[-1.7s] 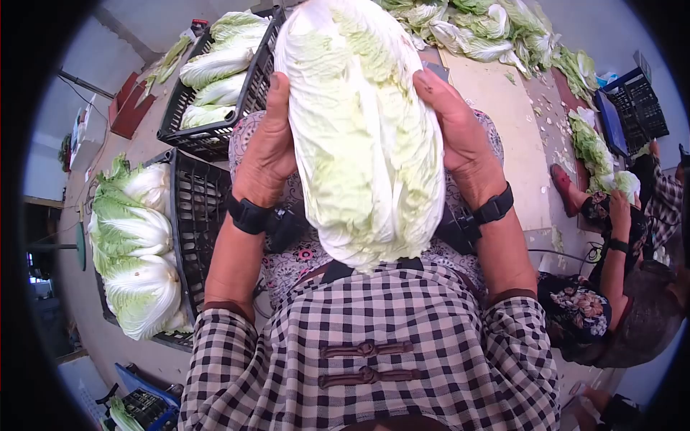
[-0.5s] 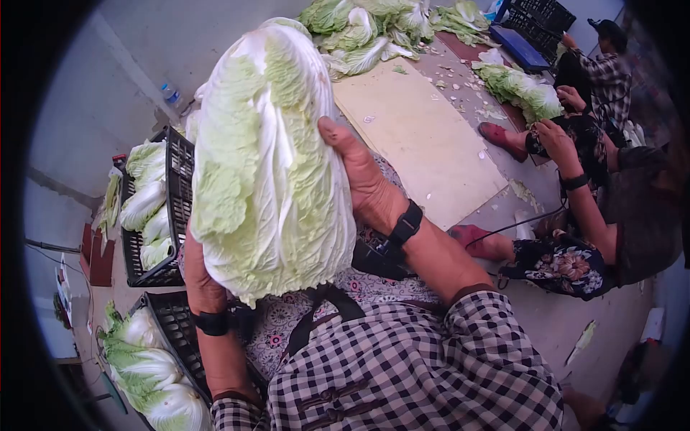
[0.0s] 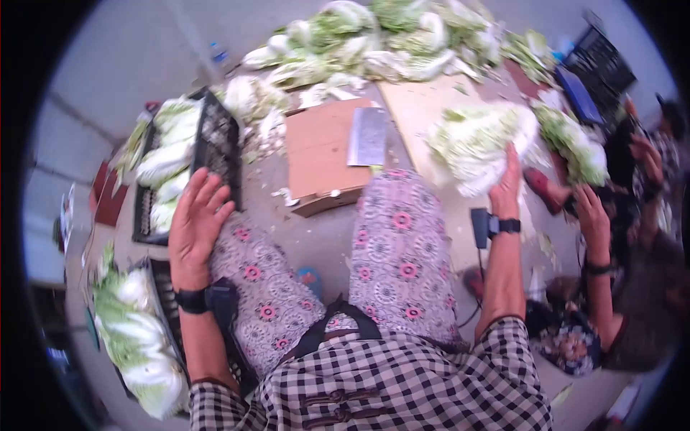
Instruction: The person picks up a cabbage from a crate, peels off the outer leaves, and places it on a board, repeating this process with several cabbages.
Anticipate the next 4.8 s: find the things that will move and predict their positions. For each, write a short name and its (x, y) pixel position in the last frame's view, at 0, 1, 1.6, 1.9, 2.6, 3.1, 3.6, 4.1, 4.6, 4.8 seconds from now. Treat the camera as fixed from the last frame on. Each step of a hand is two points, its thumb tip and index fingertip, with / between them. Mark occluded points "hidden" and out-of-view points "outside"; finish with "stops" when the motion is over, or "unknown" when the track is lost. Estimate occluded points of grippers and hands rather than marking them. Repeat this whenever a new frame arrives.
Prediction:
pale napa cabbage: (482, 142) hidden hidden (634, 240) stops
slender napa cabbage: (165, 162) (158, 181) (152, 176) (95, 186) (226, 250) (238, 256) (254, 258) (249, 246) (431, 147) (482, 183)
left hand: (189, 188)/(205, 170) (180, 191)/(171, 167) (163, 178)/(145, 164) (72, 211)/(67, 204) (213, 356)/(129, 258) (187, 299)/(183, 227) (163, 247)/(204, 223) (170, 242)/(197, 209) (158, 228)/(171, 199) (163, 251)/(164, 234)
right hand: (507, 145)/(502, 137) (241, 163)/(247, 149) (264, 209)/(267, 198) (258, 200)/(269, 167) (261, 278)/(231, 227) (248, 322)/(251, 221) (257, 287)/(253, 240) (252, 300)/(253, 222) (472, 165)/(440, 149) (505, 195)/(488, 184)

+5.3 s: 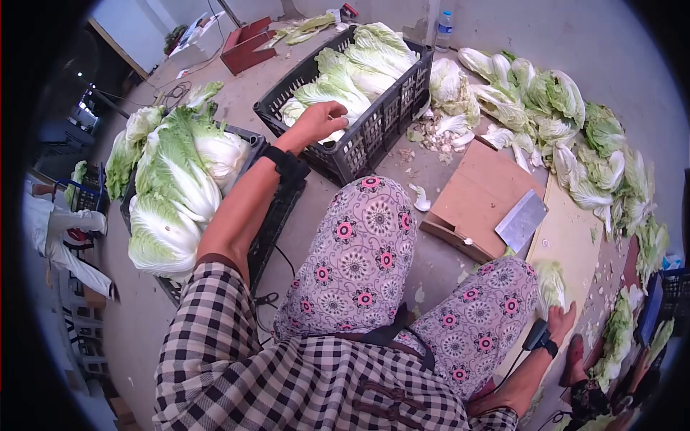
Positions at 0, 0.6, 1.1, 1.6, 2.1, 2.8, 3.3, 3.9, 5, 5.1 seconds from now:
green-tipped napa cabbage: (321, 97) (330, 95) (337, 88) (457, 125) (457, 298) (507, 269) (507, 255) (518, 234) (578, 210) (585, 214)
left hand: (345, 122)/(343, 113) (349, 120)/(373, 96) (351, 104)/(359, 77) (473, 163)/(444, 61) (445, 381)/(461, 220) (520, 331)/(528, 186) (533, 320)/(541, 214) (559, 290)/(561, 194) (635, 280)/(622, 203) (631, 284)/(623, 204)
right hand: (573, 302)/(571, 303) (513, 132)/(497, 122) (490, 136)/(475, 130) (601, 153)/(569, 114) (498, 357)/(532, 230) (596, 274)/(574, 212) (649, 262)/(645, 242) (650, 281)/(651, 262) (630, 275)/(631, 232) (637, 274)/(632, 235)

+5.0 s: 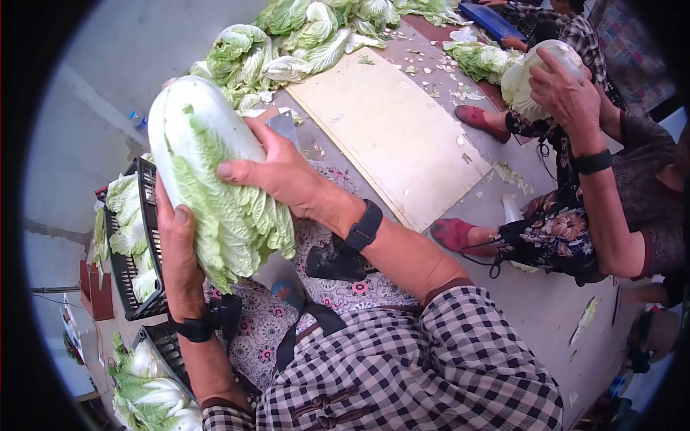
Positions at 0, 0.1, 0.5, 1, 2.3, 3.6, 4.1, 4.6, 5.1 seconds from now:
green-tipped napa cabbage: (216, 178) (238, 156) (349, 90) (387, 139) (408, 158) stops
large blemished napa cabbage: (129, 235) (129, 235) (129, 235) (129, 235) (129, 235) (133, 241) (141, 232) (144, 256) (127, 261)
left hand: (181, 203)/(174, 159) (202, 194)/(186, 146) (249, 152)/(255, 139) (267, 143)/(275, 136) (157, 327)/(152, 318) (154, 227)/(150, 212) (135, 235)/(123, 217) (118, 264)/(105, 263) (96, 283)/(97, 283)
right hand: (223, 168)/(226, 125) (252, 134)/(255, 105) (377, 66)/(383, 68) (399, 134)/(406, 134) (183, 250)/(183, 249) (188, 215)/(189, 214) (202, 185)/(203, 186) (202, 189)/(204, 190) (210, 199)/(209, 198)

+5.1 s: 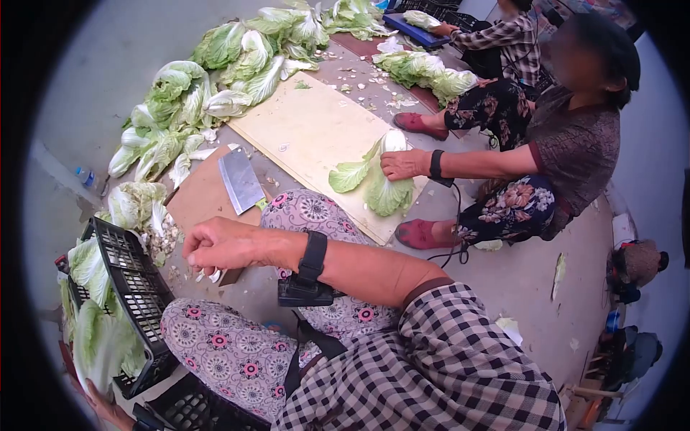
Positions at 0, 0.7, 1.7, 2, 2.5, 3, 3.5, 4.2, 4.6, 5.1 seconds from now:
large blemished napa cabbage: (106, 345) (175, 391) (175, 373) (183, 370) (183, 386) (202, 339) (209, 284) (170, 304) (203, 304) (269, 180)
outer cabbage leaf: hidden hidden hidden hidden (152, 273) (107, 271) (81, 193) hidden hidden (167, 219)
left hand: (86, 379)/(85, 377) (134, 409)/(98, 363) (186, 407)/(99, 321) (192, 394)/(100, 319) (137, 406)/(98, 367) unknown
right hand: (195, 262)/(192, 261) (238, 374)/(179, 277) (228, 388)/(168, 272) (234, 386)/(172, 279) (222, 360)/(177, 292) (202, 319)/(186, 270) (245, 262)/(229, 229) (207, 336)/(174, 247) (211, 254)/(192, 250) (312, 128)/(272, 132)

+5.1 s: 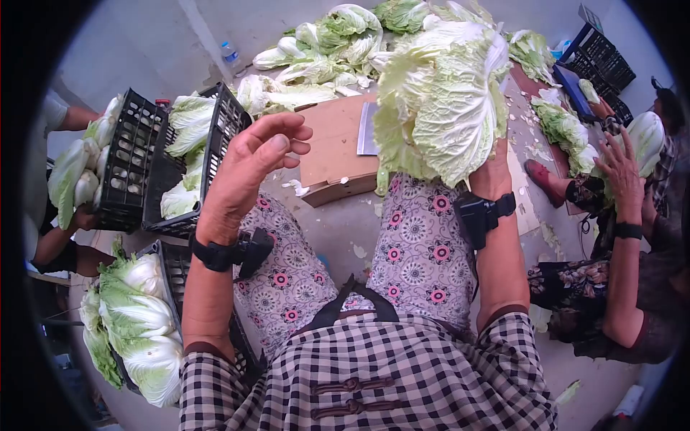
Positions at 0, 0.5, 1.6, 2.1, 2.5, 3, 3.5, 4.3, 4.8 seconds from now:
large blemished napa cabbage: (444, 102) (482, 144) (614, 175) stops
left hand: (285, 134)/(300, 121) (309, 125)/(317, 119) (204, 247)/(192, 227) (203, 244)/(193, 240) (193, 241)/(193, 232) (208, 217)/(213, 201) (212, 220)/(215, 210) (221, 127)/(224, 105) (211, 140)/(212, 117)
right hand: (492, 87)/(461, 74) (506, 138)/(495, 135) (470, 130)/(467, 122) (421, 98)/(415, 94) (238, 143)/(234, 143) (284, 142)/(286, 145) (287, 136)/(288, 140) (301, 129)/(303, 132) (304, 124)/(307, 126)

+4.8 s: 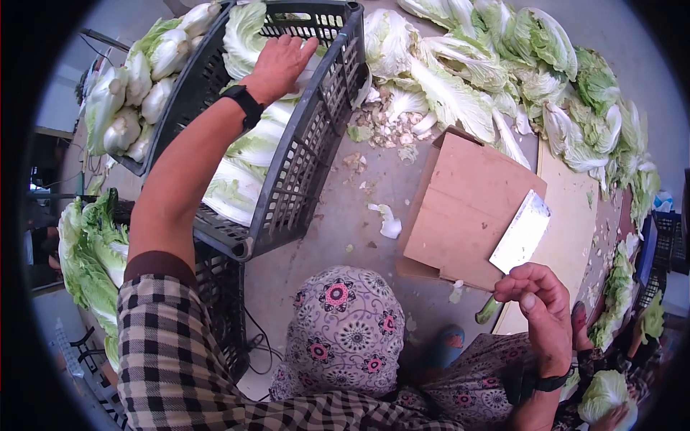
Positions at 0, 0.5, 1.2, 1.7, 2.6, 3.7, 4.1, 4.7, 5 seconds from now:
loose-leafed napa cabbage: (264, 52) (216, 85) (568, 419) (588, 401) (590, 422) (531, 420) outside (501, 415) outside
left hand: (291, 83)/(311, 45) (217, 91)/(192, 56) unknown
right hand: (525, 297)/(516, 273) (520, 350)/(518, 320) unknown

